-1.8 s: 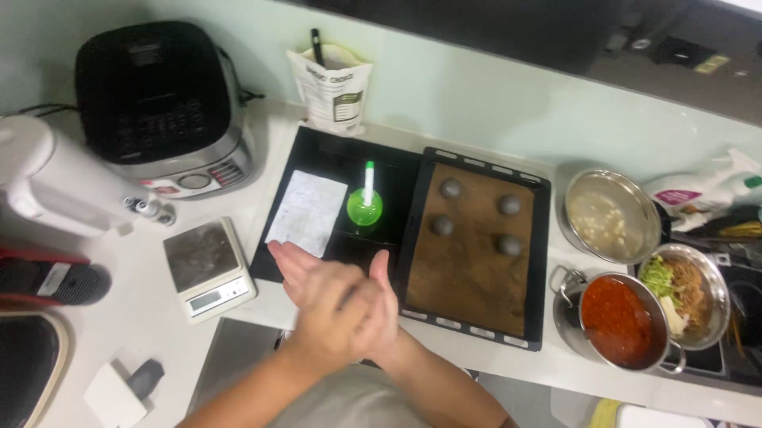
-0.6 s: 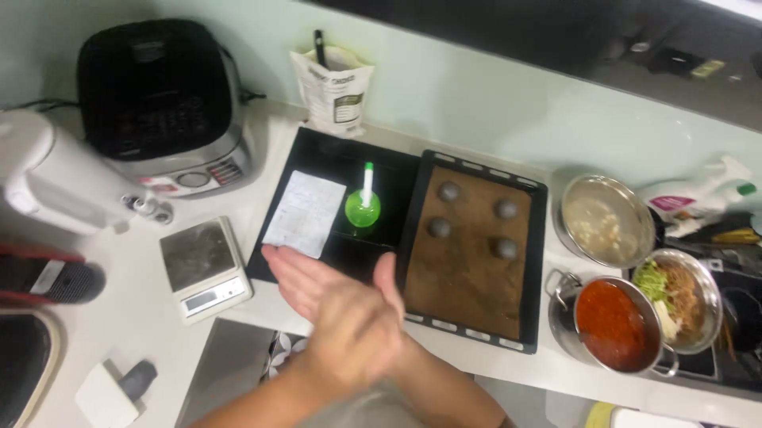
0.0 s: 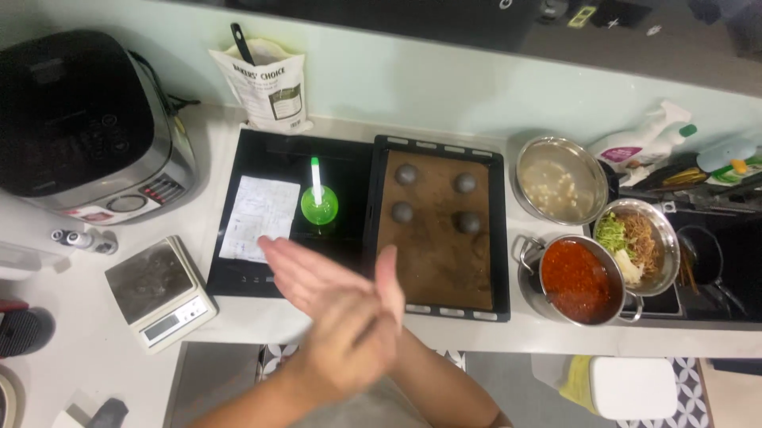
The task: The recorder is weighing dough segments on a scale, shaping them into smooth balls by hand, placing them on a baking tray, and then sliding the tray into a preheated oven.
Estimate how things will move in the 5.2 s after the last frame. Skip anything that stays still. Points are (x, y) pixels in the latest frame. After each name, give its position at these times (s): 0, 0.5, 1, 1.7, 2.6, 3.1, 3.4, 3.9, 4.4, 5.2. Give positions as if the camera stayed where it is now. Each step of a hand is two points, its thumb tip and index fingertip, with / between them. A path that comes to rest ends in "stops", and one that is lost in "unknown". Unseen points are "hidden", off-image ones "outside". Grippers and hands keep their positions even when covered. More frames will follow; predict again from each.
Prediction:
dark grey dough ball: (363, 331) (336, 305) (345, 326) hidden hidden (335, 301) (356, 289) (353, 312) hidden hidden
left hand: (382, 318)/(376, 307) (367, 308)/(358, 294) (381, 343)/(378, 332) (391, 352)/(387, 334) (383, 342)/(372, 325) (365, 315)/(358, 301) (291, 377)/(213, 254) (359, 341)/(374, 309) (380, 335)/(374, 327) (371, 321)/(367, 314)
right hand: (401, 242)/(280, 245) (388, 252)/(276, 252) (422, 246)/(305, 238) (390, 253)/(269, 262) (397, 251)/(274, 258) (386, 245)/(277, 254) (405, 222)/(304, 225) (402, 242)/(298, 247) (402, 231)/(281, 239) (386, 245)/(270, 252)

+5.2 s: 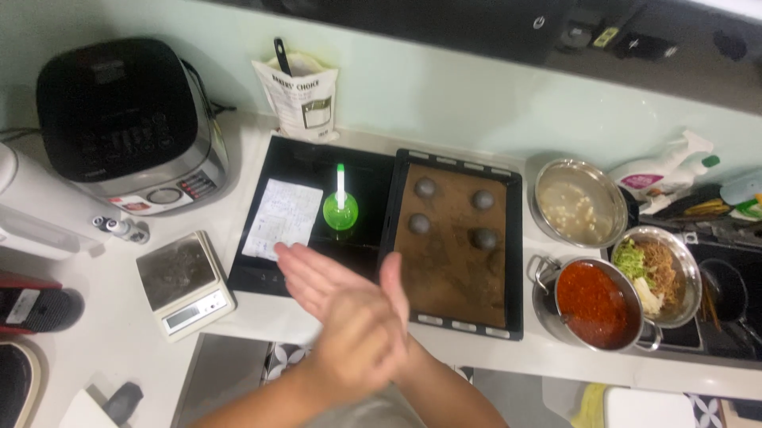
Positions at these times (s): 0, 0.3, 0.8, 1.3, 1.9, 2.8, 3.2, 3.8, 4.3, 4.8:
dark grey dough ball: hidden hidden (371, 321) (388, 325) (420, 300) (462, 295) (469, 305) (465, 317) (475, 301) (484, 288)
left hand: (386, 321)/(382, 314) (394, 336)/(385, 324) (402, 337)/(400, 326) (406, 330)/(409, 313) (445, 325)/(451, 304) (482, 308)/(491, 292) (470, 339)/(474, 278) (464, 333)/(472, 310) (487, 304)/(499, 286) (469, 212)/(495, 191)
right hand: (404, 247)/(292, 249) (414, 244)/(304, 242) (408, 254)/(300, 250) (460, 258)/(350, 246) (491, 260)/(384, 242) (519, 260)/(428, 235) (522, 257)/(437, 238) (505, 294)/(451, 290) (493, 319)/(500, 308) (493, 331)/(504, 317)

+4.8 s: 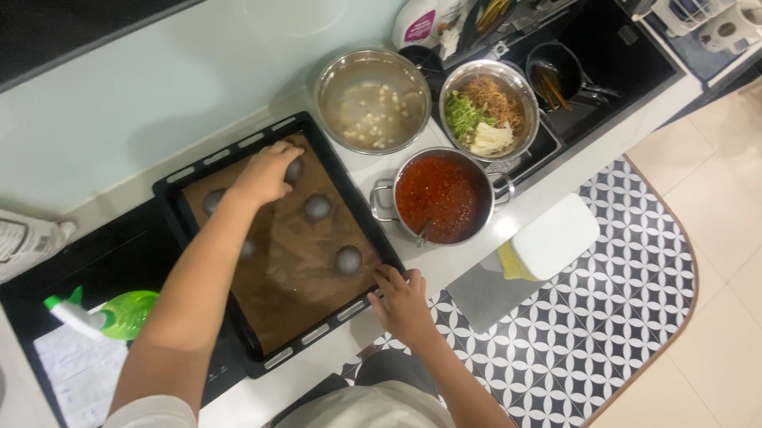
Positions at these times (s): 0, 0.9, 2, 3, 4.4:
left hand: (289, 186)/(298, 148) (284, 197)/(268, 188) outside outside outside
right hand: (371, 296)/(374, 274) (355, 307)/(360, 302) outside outside outside

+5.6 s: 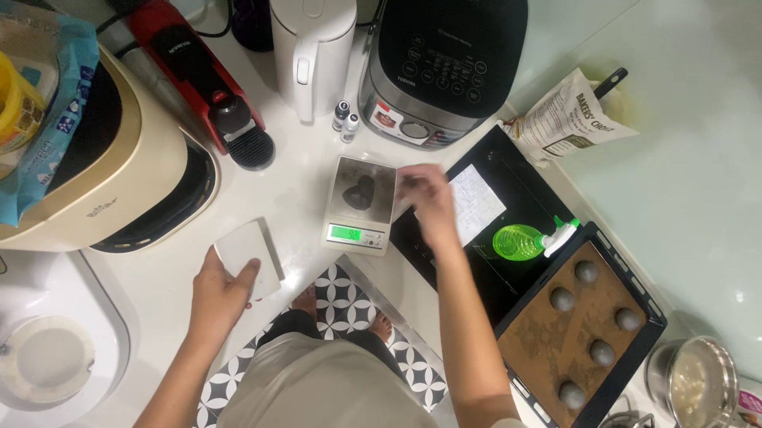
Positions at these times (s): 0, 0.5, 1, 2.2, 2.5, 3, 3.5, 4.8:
dark grey dough portion: (360, 193) (360, 193) (360, 193) (363, 177) (556, 348) outside outside outside
white plastic dough scraper: (248, 258) (241, 244) (263, 248) hidden hidden hidden hidden hidden
small dark dough scrap: (410, 183) (278, 243) (279, 243) hidden hidden hidden (670, 395) (670, 395)
left hand: (256, 262)/(240, 249) (246, 254)/(220, 246) (270, 257)/(250, 250) (358, 162)/(366, 161) (527, 403)/(570, 391) outside outside/(632, 422) outside/(613, 424)
right hand: (402, 195)/(398, 175) (283, 249)/(278, 239) (280, 249)/(279, 240) (469, 314)/(479, 292) (547, 322)/(502, 277) (676, 422)/(629, 349) (671, 427)/(593, 346) (657, 399)/(606, 374)

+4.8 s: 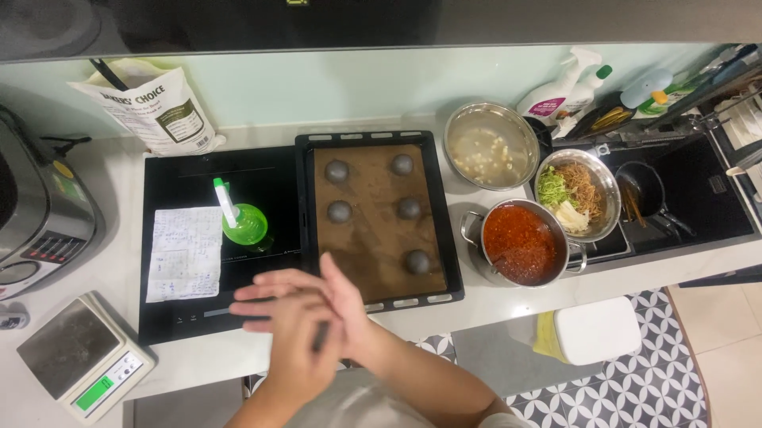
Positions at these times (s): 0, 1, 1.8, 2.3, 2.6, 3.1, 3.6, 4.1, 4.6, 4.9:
dark grey dough portion: (320, 335) hidden (326, 354) (317, 341) (312, 334) (303, 322) (326, 293) (323, 300) (321, 307) (322, 326)
left hand: (322, 313)/(312, 312) (343, 347)/(342, 332) (351, 342)/(338, 328) (330, 310)/(323, 303) (331, 313)/(323, 305) (347, 336)/(340, 316) (275, 380)/(238, 288) (404, 381)/(392, 286) (314, 250)/(313, 246) (340, 331)/(335, 294)
right hand: (323, 256)/(266, 289) (371, 243)/(255, 261) (349, 255)/(232, 278) (348, 260)/(237, 282) (345, 259)/(234, 280) (373, 246)/(260, 256) (365, 230)/(288, 248) (370, 305)/(306, 271) (345, 236)/(294, 243) (374, 223)/(301, 222)

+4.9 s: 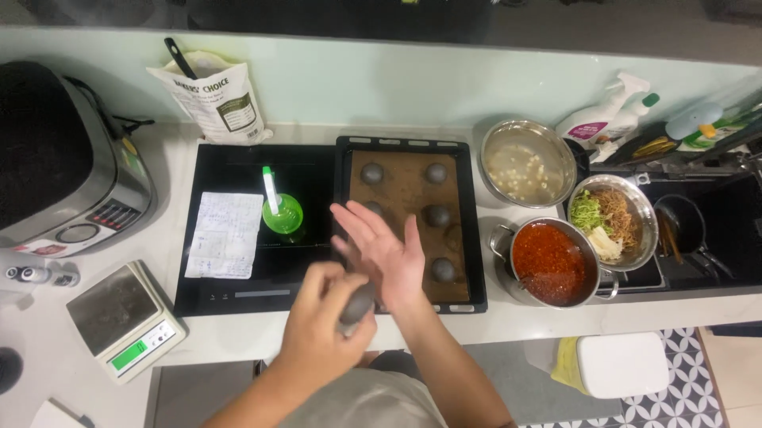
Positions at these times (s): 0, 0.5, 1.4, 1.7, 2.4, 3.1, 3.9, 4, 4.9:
dark grey dough portion: (356, 304) (358, 302) (362, 297) (366, 296) (390, 329) (369, 302) (407, 325) (381, 289) (362, 291)
left hand: (372, 312)/(370, 277) (407, 329)/(405, 313) (406, 338)/(405, 321) (409, 335)/(408, 320) (412, 330)/(408, 311) (409, 330)/(401, 305) (426, 336)/(424, 313) (413, 319)/(416, 296) (399, 311)/(396, 294)
right hand: (412, 214)/(342, 207) (415, 231)/(306, 229) (415, 243)/(311, 242) (419, 242)/(313, 242) (431, 236)/(327, 231) (433, 241)/(331, 237) (451, 238)/(349, 230) (444, 240)/(344, 231) (421, 244)/(327, 239)

